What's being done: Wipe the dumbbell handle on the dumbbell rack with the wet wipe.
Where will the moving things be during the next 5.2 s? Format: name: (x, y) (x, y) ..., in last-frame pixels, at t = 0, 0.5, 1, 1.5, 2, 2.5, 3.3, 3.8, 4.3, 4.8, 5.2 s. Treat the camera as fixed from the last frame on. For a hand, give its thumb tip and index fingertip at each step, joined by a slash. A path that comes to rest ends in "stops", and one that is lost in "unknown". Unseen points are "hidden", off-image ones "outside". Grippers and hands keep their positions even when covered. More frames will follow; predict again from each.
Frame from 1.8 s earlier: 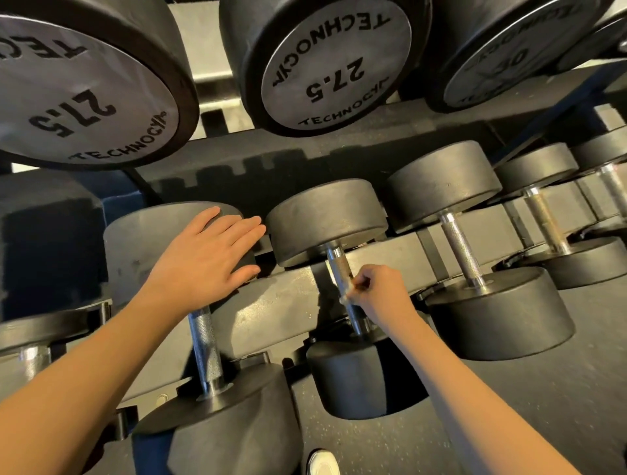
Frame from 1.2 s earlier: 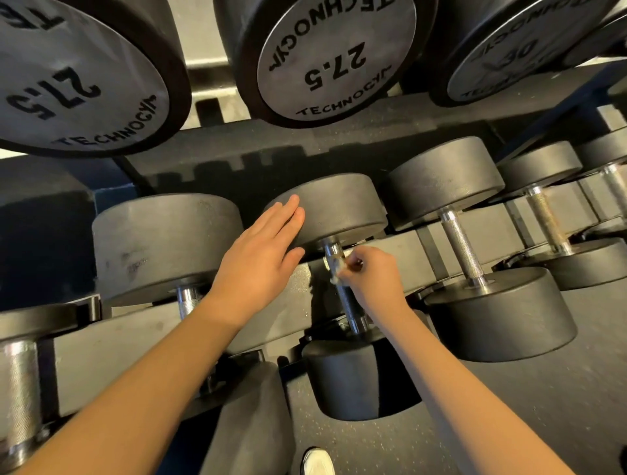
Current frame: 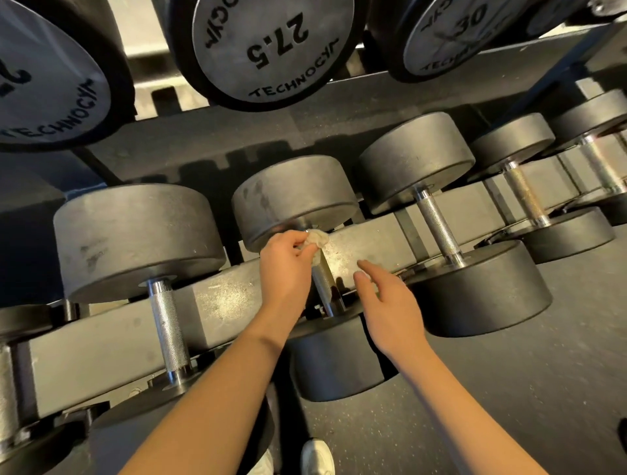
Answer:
crumpled white wet wipe: (316, 241) (315, 249) (307, 255) (314, 274) (321, 293) (272, 234) outside outside outside outside outside
left hand: (315, 237)/(313, 232) (307, 249)/(312, 252) (307, 247)/(308, 253) (313, 263)/(318, 277) (316, 283)/(314, 290) (262, 228)/(262, 231) outside outside outside outside outside
right hand: (358, 272)/(358, 254) (361, 272)/(357, 260) (362, 271)/(361, 256) (364, 272)/(362, 256) (364, 272)/(359, 275) (355, 227)/(344, 210) outside outside outside outside outside

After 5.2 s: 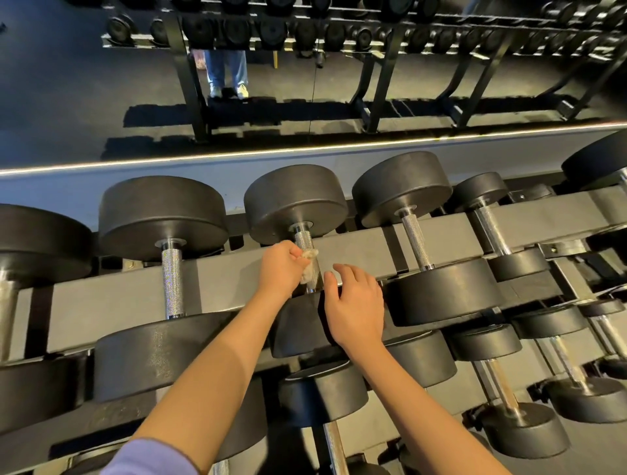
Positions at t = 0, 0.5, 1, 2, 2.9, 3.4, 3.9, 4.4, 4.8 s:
crumpled white wet wipe: (310, 263) (316, 261) (317, 249) (314, 263) (298, 266) (191, 285) (180, 282) (169, 265) (175, 281)
left hand: (308, 258)/(303, 260) (314, 254)/(311, 250) (295, 213)/(287, 182) (286, 212)/(287, 186) (197, 273)/(193, 249) (120, 282)/(138, 286) (116, 282)/(139, 292) (114, 279)/(128, 286) (114, 280)/(134, 283)
right hand: (329, 272)/(331, 263) (330, 263)/(326, 257) (321, 245)/(319, 250) (318, 261)/(320, 262) (307, 260)/(307, 263) (193, 280)/(194, 279) (182, 279)/(183, 281) (171, 261)/(172, 265) (176, 278)/(179, 280)

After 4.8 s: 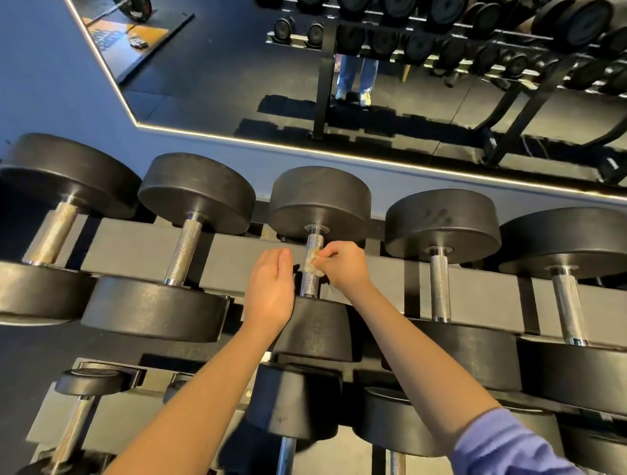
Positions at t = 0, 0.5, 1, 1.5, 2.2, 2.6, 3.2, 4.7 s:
crumpled white wet wipe: (313, 263) (313, 272) (317, 270) (312, 247) (303, 256) (309, 253) (305, 273) (186, 241)
left hand: (285, 249)/(297, 257) (285, 250)/(297, 257) (302, 257)/(300, 248) (307, 239)/(307, 237) (300, 254)/(301, 254) (308, 244)/(307, 249) (297, 273)/(297, 277) (180, 242)/(178, 241)
right hand: (315, 261)/(317, 264) (317, 270)/(316, 271) (317, 267)/(318, 262) (316, 262)/(314, 266) (323, 261)/(313, 270) (324, 261)/(313, 273) (323, 265)/(320, 284) (182, 273)/(189, 280)

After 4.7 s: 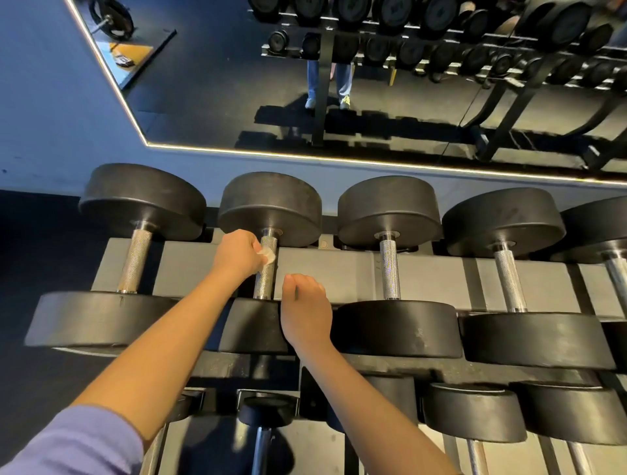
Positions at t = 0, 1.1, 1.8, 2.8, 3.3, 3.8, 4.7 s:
crumpled white wet wipe: (265, 257) (264, 273) (269, 265) (264, 273) (265, 284) (203, 266) (142, 265)
left hand: (260, 259)/(259, 258) (267, 265)/(267, 267) (231, 260)/(242, 264) (233, 261)/(243, 267) (234, 263)/(245, 271) (94, 258)/(93, 290) (82, 259)/(103, 263)
right hand: (284, 288)/(284, 294) (272, 266)/(260, 269) (273, 260)/(273, 264) (275, 265)/(273, 270) (269, 279)/(272, 280) (208, 259)/(205, 258) (142, 264)/(143, 261)

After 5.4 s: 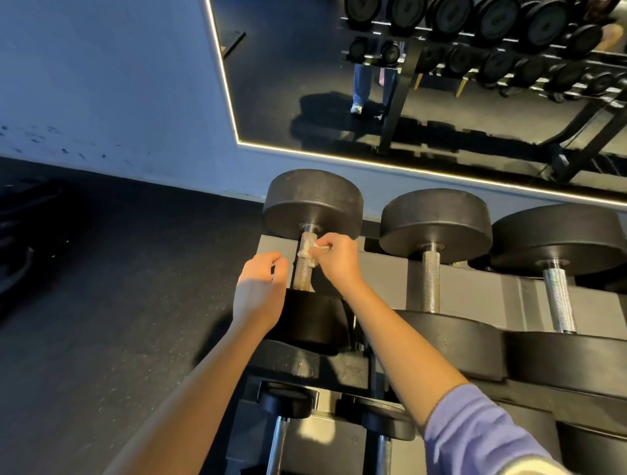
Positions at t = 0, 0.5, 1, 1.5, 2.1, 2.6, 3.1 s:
crumpled white wet wipe: (309, 250) (310, 239) (308, 264) (301, 239) (308, 241) (302, 277) (255, 275)
left hand: (278, 256)/(277, 249) (278, 256)/(275, 250) (293, 261)/(299, 262) (296, 232)/(299, 232) (304, 233)/(304, 242) (298, 273)/(291, 277) (250, 272)/(254, 268)
right hand: (314, 250)/(315, 256) (318, 237)/(316, 243) (312, 263)/(316, 271) (318, 254)/(310, 261) (323, 252)/(315, 267) (326, 264)/(321, 284) (305, 277)/(298, 289)

